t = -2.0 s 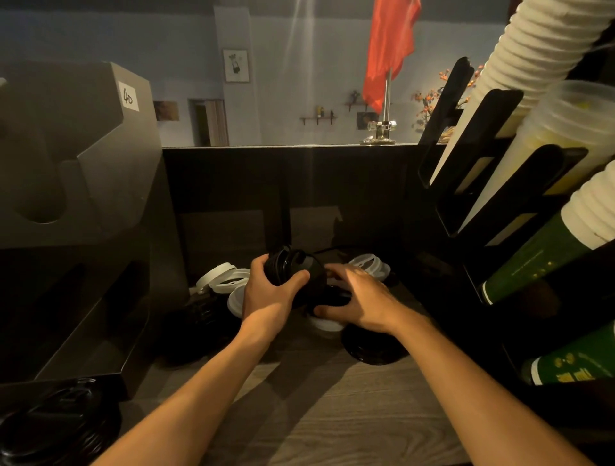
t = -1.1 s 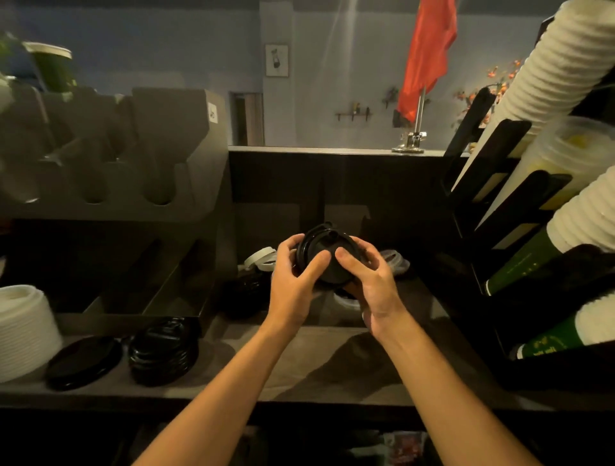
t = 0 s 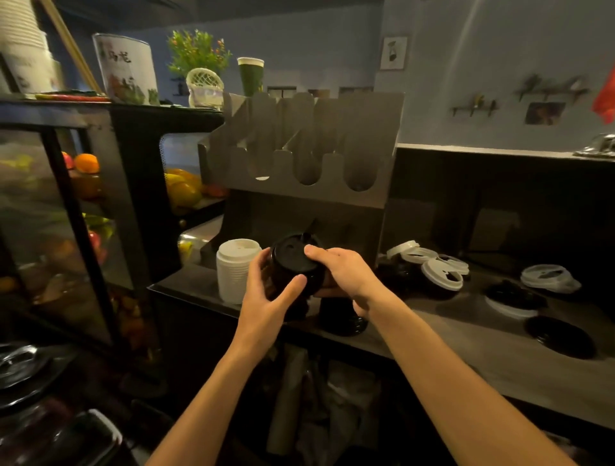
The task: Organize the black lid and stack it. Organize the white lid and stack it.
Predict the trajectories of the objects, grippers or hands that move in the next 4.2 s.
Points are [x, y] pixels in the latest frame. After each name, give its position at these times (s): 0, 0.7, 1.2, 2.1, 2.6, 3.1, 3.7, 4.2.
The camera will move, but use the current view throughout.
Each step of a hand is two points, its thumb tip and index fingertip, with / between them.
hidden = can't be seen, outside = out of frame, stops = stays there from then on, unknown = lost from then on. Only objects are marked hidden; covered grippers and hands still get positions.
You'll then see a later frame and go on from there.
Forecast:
stack of black lids: [296, 262] [285, 283] [282, 285] stops
left hand: [306, 276]/[277, 245] [285, 284]/[265, 261] [275, 288]/[264, 266] [299, 302]/[262, 274] [296, 297]/[262, 273] [305, 298]/[256, 269] [411, 279]/[397, 257] [483, 270]/[474, 251]
right hand: [306, 246]/[305, 260] [291, 261]/[309, 282] [285, 264]/[308, 269] [280, 269]/[307, 282] [283, 269]/[310, 285] [299, 251]/[318, 285] [429, 261]/[421, 282] [504, 268]/[502, 285]

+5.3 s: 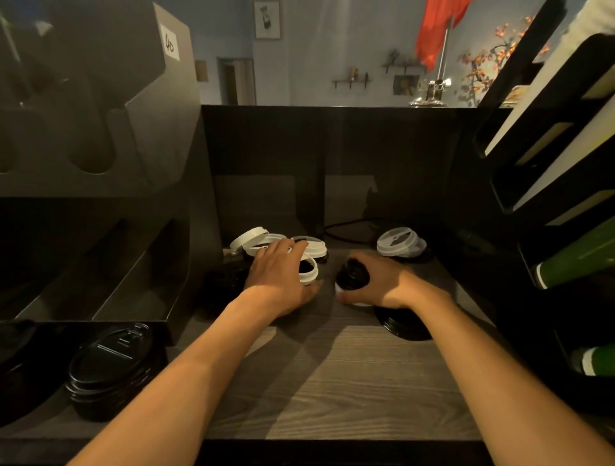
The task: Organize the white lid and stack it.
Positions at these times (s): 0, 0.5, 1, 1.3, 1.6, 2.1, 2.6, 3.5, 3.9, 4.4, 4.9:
white cup lid: [304, 270] [306, 270] [309, 258] [310, 255] [311, 260] [304, 259] [305, 251] [313, 250] [313, 255] [314, 254] [326, 248]
white cup lid: [350, 294] [345, 279] [348, 289] [344, 289] [345, 288] [345, 294] [343, 277] [322, 252] [318, 253] [317, 252] [327, 245]
black cup lid: [354, 276] [358, 251] [364, 262] [356, 277] [358, 279] [353, 279] [357, 268] hidden hidden hidden [364, 290]
left hand: [321, 278]/[305, 236] [334, 281]/[310, 237] [328, 267]/[309, 232] [336, 260]/[304, 227] [338, 259]/[310, 244] [315, 229]/[297, 232] [299, 230]/[290, 237] [321, 238]/[311, 238] [306, 214]/[311, 232] [310, 216]/[316, 237] [320, 229]/[322, 235]
right hand: [333, 298]/[342, 265] [332, 254]/[347, 247] [344, 271]/[358, 249] [337, 298]/[333, 264] [334, 300]/[338, 264] [327, 302]/[332, 260] [325, 280]/[338, 257] [308, 275]/[321, 213] [312, 274]/[313, 215] [308, 274]/[321, 222] [337, 232]/[336, 209]

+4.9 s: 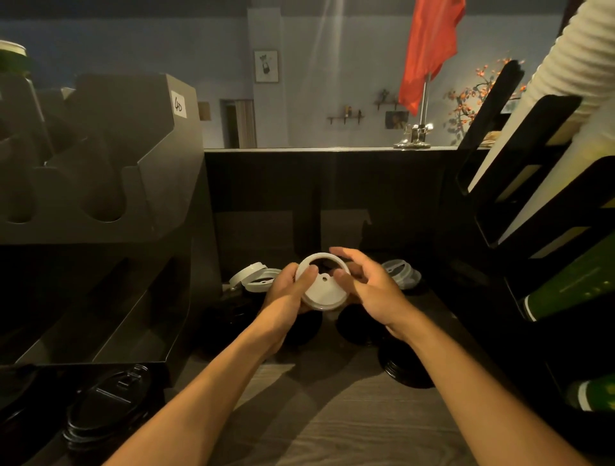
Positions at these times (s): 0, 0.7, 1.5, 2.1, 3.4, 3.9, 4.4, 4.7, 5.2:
white cup lid: [322, 283] [362, 288] [361, 288] [345, 268] hidden hidden hidden hidden hidden
white cup lid: [323, 281] [360, 286] [360, 287] [346, 268] hidden hidden hidden hidden hidden
white cup lid: [397, 272] [395, 272] [394, 281] [390, 264] [353, 272] [355, 272] [360, 282] [358, 278] [342, 263]
translucent white cup lid: [411, 280] [411, 280] [411, 280] [411, 280] [411, 280] [411, 280] [397, 278] [385, 278] [375, 278]
left hand: [315, 265]/[318, 271] [357, 275]/[354, 274] [359, 278]/[354, 277] [351, 268]/[337, 262] [342, 257]/[345, 260] [346, 261]/[349, 262] [361, 274]/[350, 265] [357, 271]/[347, 262] [343, 259]/[328, 249]
right hand: [332, 268]/[330, 247] [392, 301]/[394, 267] [383, 295]/[397, 270] [395, 261]/[405, 248] [360, 262]/[362, 252] [363, 263]/[363, 255] [398, 294]/[403, 279] [389, 286]/[394, 279] [394, 247]/[393, 254]

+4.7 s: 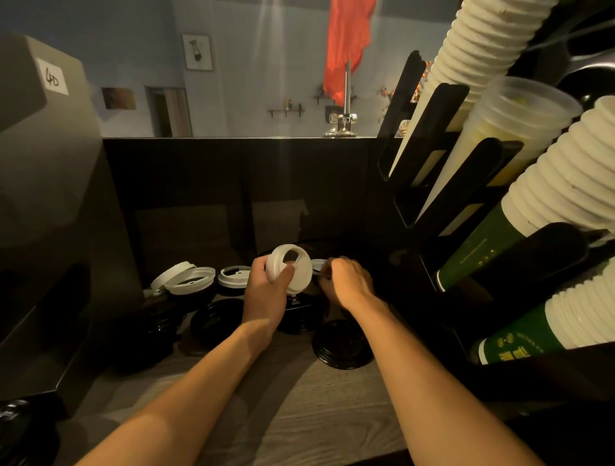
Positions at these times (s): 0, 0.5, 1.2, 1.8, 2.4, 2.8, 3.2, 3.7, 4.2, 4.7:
white cup lid: [289, 268] [270, 255] [250, 252] [252, 258] [265, 248] hidden hidden hidden hidden hidden
translucent white cup lid: [322, 266] [311, 267] [291, 268] [281, 283] [283, 265] [288, 265] [279, 261] [274, 255] [174, 274] [142, 299]
black cup lid: hidden [313, 262] [291, 281] [282, 297] [282, 297] [282, 297] [282, 297] [282, 297] hidden hidden
left hand: [289, 262]/[279, 253] [273, 250]/[257, 241] [252, 247]/[236, 240] [253, 251]/[243, 245] [264, 236]/[264, 248] [289, 252]/[279, 253] [268, 240]/[272, 252] [269, 235]/[268, 246] [170, 256]/[161, 252] [140, 283]/[123, 279]
right hand: [324, 274]/[329, 266] [325, 234]/[325, 242] [283, 280]/[282, 261] [283, 275]/[277, 261] [297, 239]/[300, 228] [299, 231]/[303, 229] [287, 237]/[286, 237] [282, 239]/[282, 232] [228, 229]/[221, 237] [202, 297]/[195, 282]

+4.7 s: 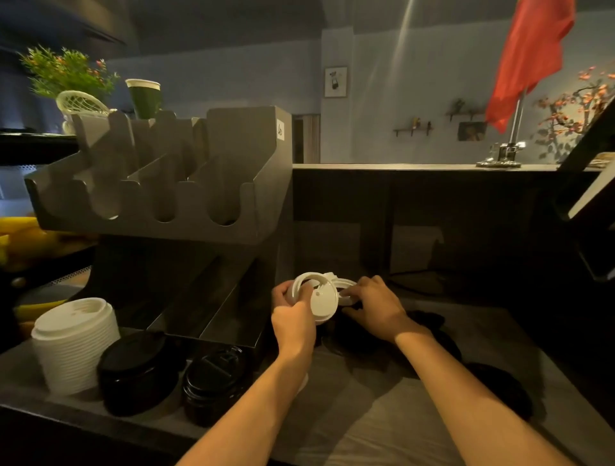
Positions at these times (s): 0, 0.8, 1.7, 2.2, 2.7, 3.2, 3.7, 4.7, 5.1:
white cup lid: [343, 291] [354, 274] [329, 287] [341, 295] [344, 296] [344, 296] [334, 291] hidden hidden
white cup lid: hidden hidden hidden [373, 295] [381, 298] [379, 298] [373, 284] [334, 284] [334, 284]
left hand: [308, 283]/[295, 277] [320, 278]/[307, 275] [320, 280]/[311, 275] [335, 281]/[322, 281] [336, 281]/[325, 282] [335, 281]/[324, 281] [327, 277]/[312, 278] [321, 272]/[306, 271] [323, 272]/[312, 270]
right hand: [345, 305]/[339, 290] [358, 274]/[360, 266] [333, 278]/[342, 268] [376, 306]/[370, 289] [375, 305]/[377, 298] [374, 296]/[374, 295] [359, 279]/[368, 270] [339, 279]/[340, 261] [353, 265]/[349, 261]

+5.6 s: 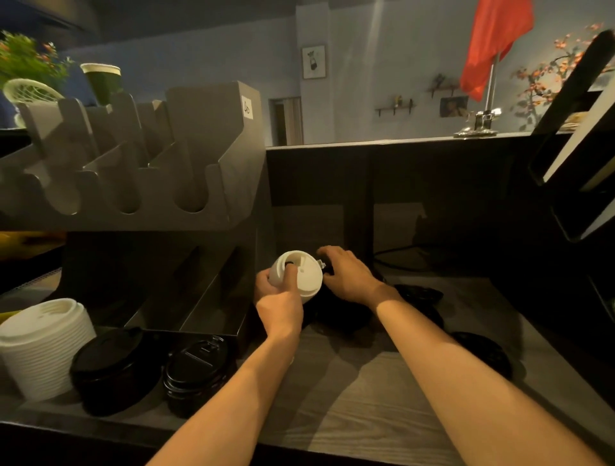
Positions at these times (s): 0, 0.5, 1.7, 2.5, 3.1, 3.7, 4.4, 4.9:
white cup lid: [322, 264] hidden [338, 265] [335, 266] [328, 266] [327, 270] [160, 281] [7, 302]
left hand: [289, 264]/[276, 268] [292, 264]/[281, 268] [307, 254]/[310, 261] [325, 258]/[317, 262] [310, 256]/[313, 256] [321, 262]/[312, 251] [141, 271]/[145, 249] outside
right hand: [321, 273]/[319, 249] [313, 275]/[317, 265] [317, 273]/[330, 249] [315, 278]/[332, 237] [334, 252]/[333, 241] [340, 255]/[345, 243] [130, 330]/[177, 243] outside/[24, 267]

